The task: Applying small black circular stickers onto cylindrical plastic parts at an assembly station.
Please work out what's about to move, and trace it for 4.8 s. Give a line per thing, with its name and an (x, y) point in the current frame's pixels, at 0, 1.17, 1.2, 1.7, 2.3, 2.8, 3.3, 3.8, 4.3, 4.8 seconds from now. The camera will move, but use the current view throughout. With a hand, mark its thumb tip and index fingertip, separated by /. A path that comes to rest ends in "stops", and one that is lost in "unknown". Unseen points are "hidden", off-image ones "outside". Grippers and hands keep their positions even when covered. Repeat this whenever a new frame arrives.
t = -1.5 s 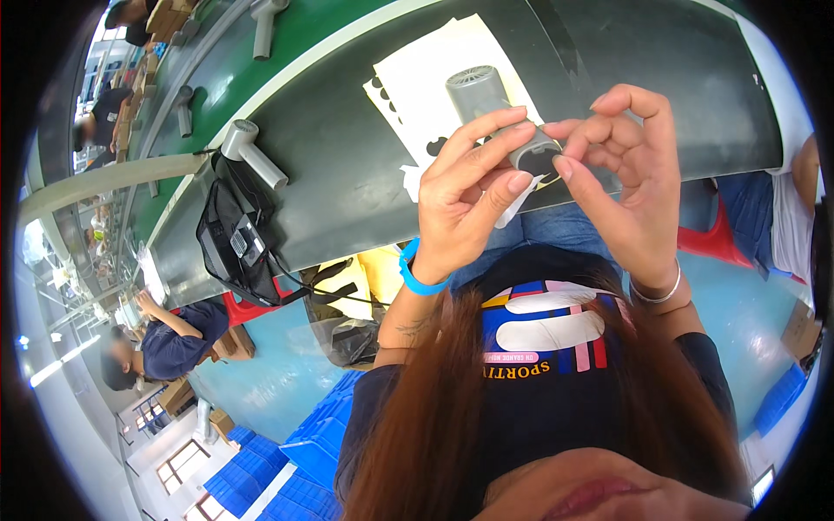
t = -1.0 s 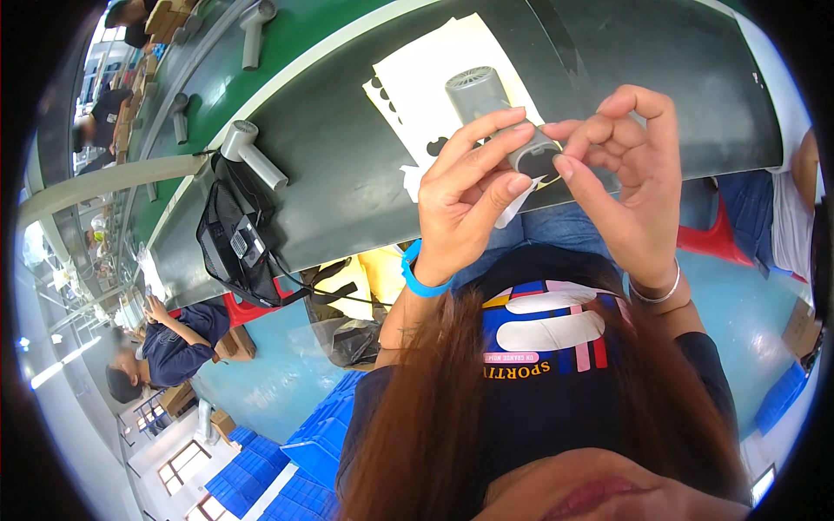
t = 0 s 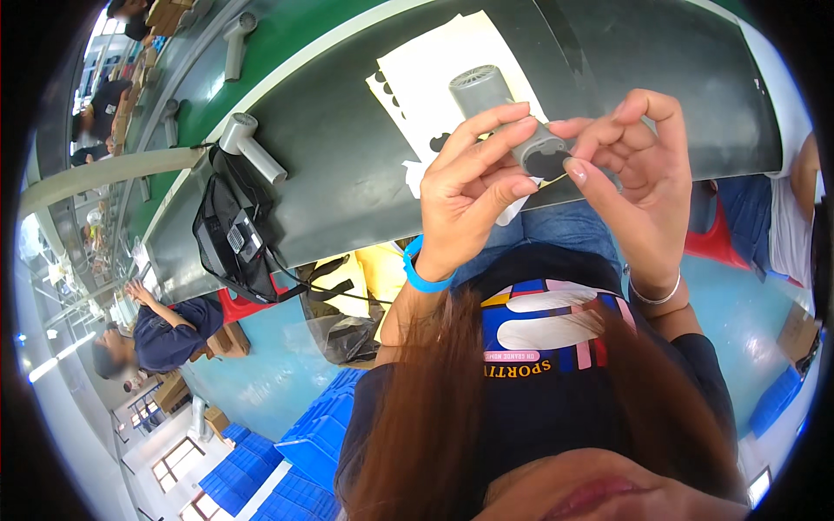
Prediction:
gray cylindrical plastic part: (500, 115) (502, 118) (503, 118) (507, 117) (501, 117) (461, 76) hidden hidden hidden (284, 9)
black round sticker: (546, 164) (545, 165) (545, 165) (550, 165) (548, 169) (472, 134) hidden hidden hidden hidden
left hand: (533, 183)/(528, 122) (531, 180)/(530, 128) (531, 180)/(530, 128) (535, 180)/(534, 130) (530, 181)/(535, 138) (483, 135)/(469, 101) outside outside outside (460, 113)/(436, 74)
right hand: (576, 166)/(612, 110) (571, 167)/(608, 116) (571, 167)/(608, 117) (575, 167)/(609, 115) (576, 162)/(604, 101) (511, 131)/(512, 88) (503, 132)/(504, 124) (494, 169)/(493, 155) (497, 162)/(491, 153) (550, 138)/(549, 125)

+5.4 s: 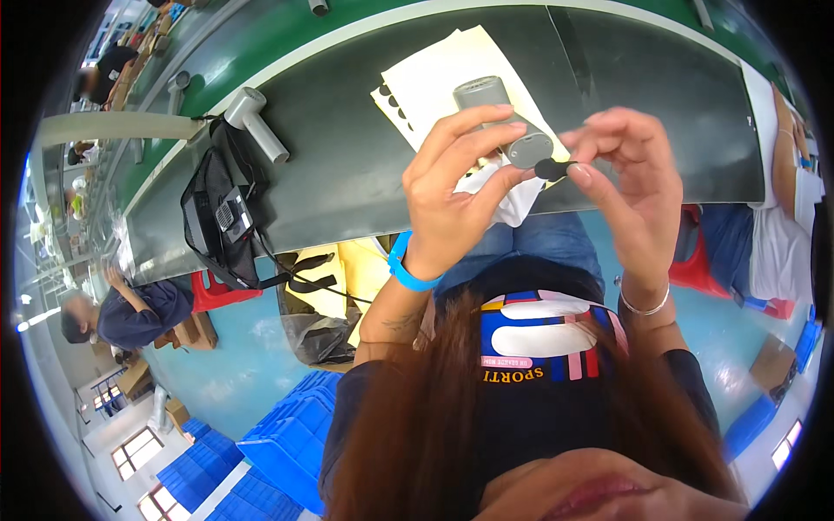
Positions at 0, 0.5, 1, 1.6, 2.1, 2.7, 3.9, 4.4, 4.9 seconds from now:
gray cylindrical plastic part: (498, 120) (502, 121) (505, 121) (507, 119) (506, 120) (506, 121) hidden (494, 112) outside
black round sticker: (551, 169) (544, 164) (543, 162) (544, 163) (541, 164) (544, 167) (552, 174) (531, 166) (493, 19)
left hand: (515, 169)/(517, 127) (526, 187)/(528, 133) stops
right hand: (574, 169)/(589, 139) (567, 164)/(599, 118) (566, 163)/(602, 118) (567, 164)/(602, 122) (566, 165)/(602, 124) (567, 165)/(604, 125) (578, 172)/(617, 128) (578, 152)/(609, 100) (544, 118)/(547, 109)

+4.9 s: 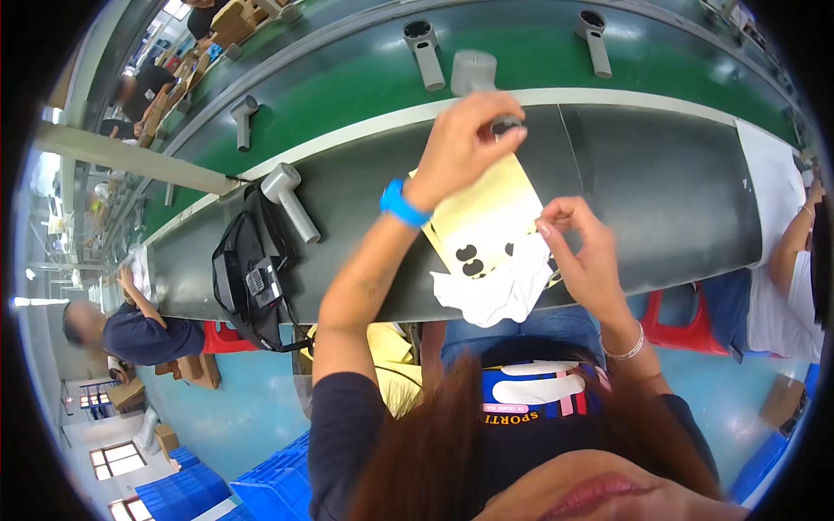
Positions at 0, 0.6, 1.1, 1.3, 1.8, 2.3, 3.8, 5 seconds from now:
gray cylindrical plastic part: (480, 89) hidden hidden hidden hidden hidden (348, 80) (348, 80)
gray cylindrical plastic part: (425, 53) (425, 53) (425, 53) (425, 53) (425, 53) (425, 53) (425, 53) (393, 134)
black round sticker: hidden hidden hidden hidden hidden (551, 252) hidden (617, 203)
white cloth: (498, 285) (498, 285) (498, 282) (501, 273) (501, 273) (501, 273) (511, 275) (577, 196)
yellow sticker sheets: (482, 215) (482, 215) (483, 200) (485, 198) (487, 215) stops
left hand: (517, 135)/(517, 113) (497, 60)/(498, 48) (501, 211)/(497, 181) (504, 207)/(503, 170) (510, 207)/(511, 170) (509, 206)/(511, 169) (468, 222)/(475, 205) (393, 146)/(360, 113)
right hand: (545, 225)/(548, 216) (550, 238)/(552, 225) (561, 261)/(566, 257) (573, 244)/(578, 238) (554, 219)/(558, 212) (565, 252)/(569, 240) (579, 260)/(591, 214) (631, 215)/(637, 207)

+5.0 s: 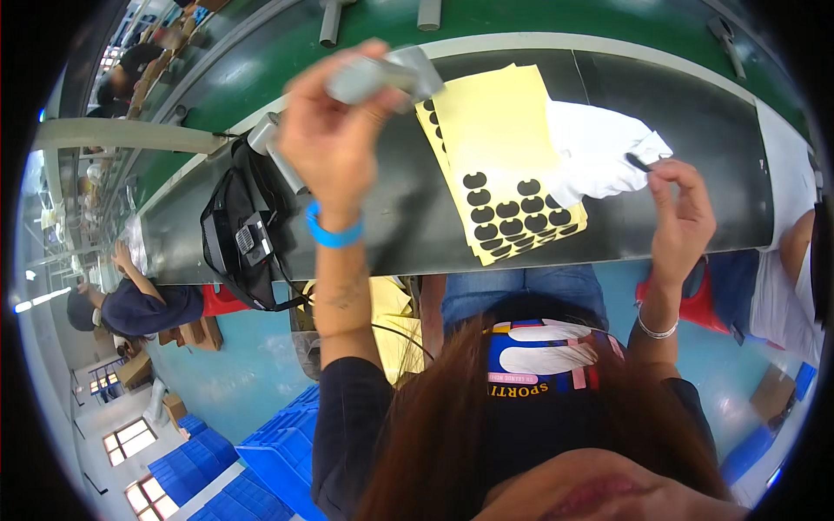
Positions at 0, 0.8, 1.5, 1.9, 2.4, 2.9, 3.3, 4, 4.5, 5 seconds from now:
gray cylindrical plastic part: (388, 76) (509, 158) (508, 158) (508, 157) (508, 157) (509, 159) (509, 160) (513, 162) (497, 157) (496, 75)
black round sticker: (637, 162) (545, 204) (546, 204) (545, 205) (545, 206) (547, 208) (549, 210) (560, 217) (507, 200) (500, 157)
left hand: (387, 86)/(348, 52) (530, 218)/(536, 170) (534, 225)/(540, 175) (534, 225)/(539, 176) (533, 223)/(539, 177) (535, 221)/(542, 180) (537, 219)/(542, 183) (548, 225)/(553, 191) (501, 208)/(504, 176) (507, 173)/(520, 142)
right hand: (651, 176)/(658, 169) (568, 207)/(598, 172) (569, 208)/(603, 175) (570, 206)/(604, 173) (570, 208)/(604, 173) (568, 209)/(607, 176) (567, 211)/(606, 181) (574, 215)/(609, 178) (544, 211)/(538, 156) (505, 125)/(471, 103)

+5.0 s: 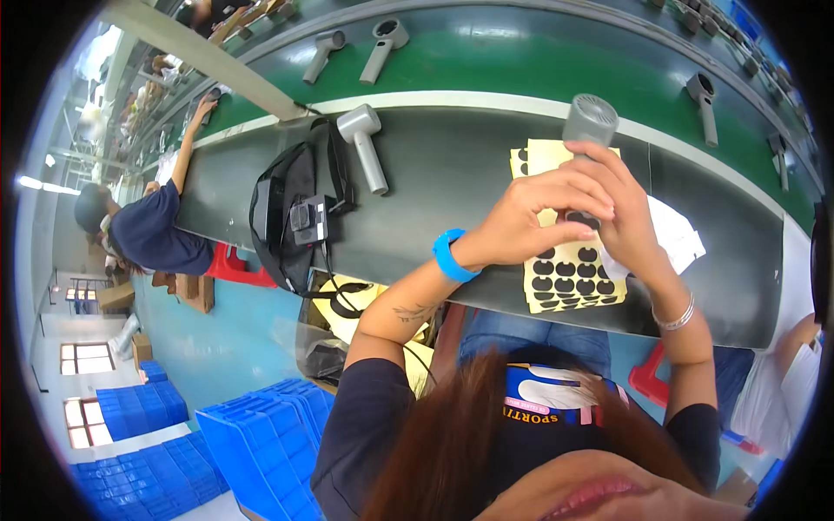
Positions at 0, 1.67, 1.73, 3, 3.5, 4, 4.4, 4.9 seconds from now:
gray cylindrical plastic part: (586, 146) hidden hidden hidden hidden (420, 36) stops
gray cylindrical plastic part: (382, 49) (589, 210) (591, 214) (606, 236) stops
black round sticker: hidden (580, 251) (580, 252) (617, 270) stops
left hand: (584, 234)/(603, 211) (574, 214)/(571, 175) (581, 222)/(580, 187) (595, 281)/(619, 243) (600, 283)/(621, 245) stops
right hand: (588, 192)/(569, 166) (588, 256)/(597, 245) (589, 254)/(597, 243) (632, 275)/(661, 250) (632, 276)/(661, 253) (631, 277)/(660, 253) (629, 278)/(659, 256) (633, 278)/(667, 252)

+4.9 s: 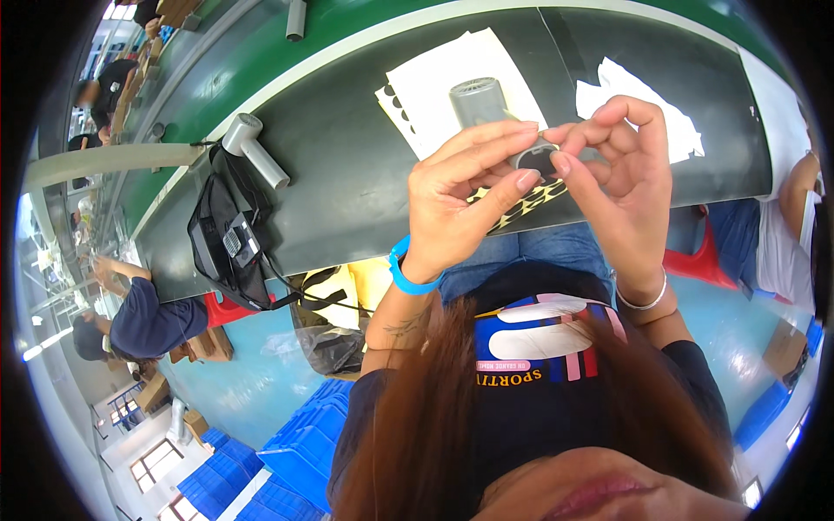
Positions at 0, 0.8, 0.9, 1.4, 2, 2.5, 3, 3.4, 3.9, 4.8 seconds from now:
gray cylindrical plastic part: (495, 121) (479, 124) (470, 123) outside outside hidden hidden hidden hidden hidden
gray cylindrical plastic part: hidden outside outside outside (351, 3) (406, 87) (409, 89) (427, 123) (455, 148) (452, 149)
black round sticker: (537, 163) (512, 171) (495, 174) hidden hidden hidden hidden hidden hidden hidden
black round sticker: hidden hidden hidden (449, 158) (449, 158) (449, 158) (450, 156) (508, 153) (490, 186) (485, 187)
left hand: (528, 181)/(530, 133) (507, 175)/(512, 146) (511, 177)/(515, 154) (416, 8)/outside outside (405, 82)/(369, 59) (416, 93)/(381, 69) (451, 144)/(428, 118) (477, 190)/(473, 153) (485, 203)/(474, 157)
right hand: (560, 161)/(591, 113) (520, 158)/(492, 115) (505, 160)/(473, 122) outside (524, 30)/(508, 18) (471, 153)/(468, 142) (470, 150)/(471, 144) (531, 149)/(537, 132) (522, 177)/(546, 136) (516, 182)/(537, 143)

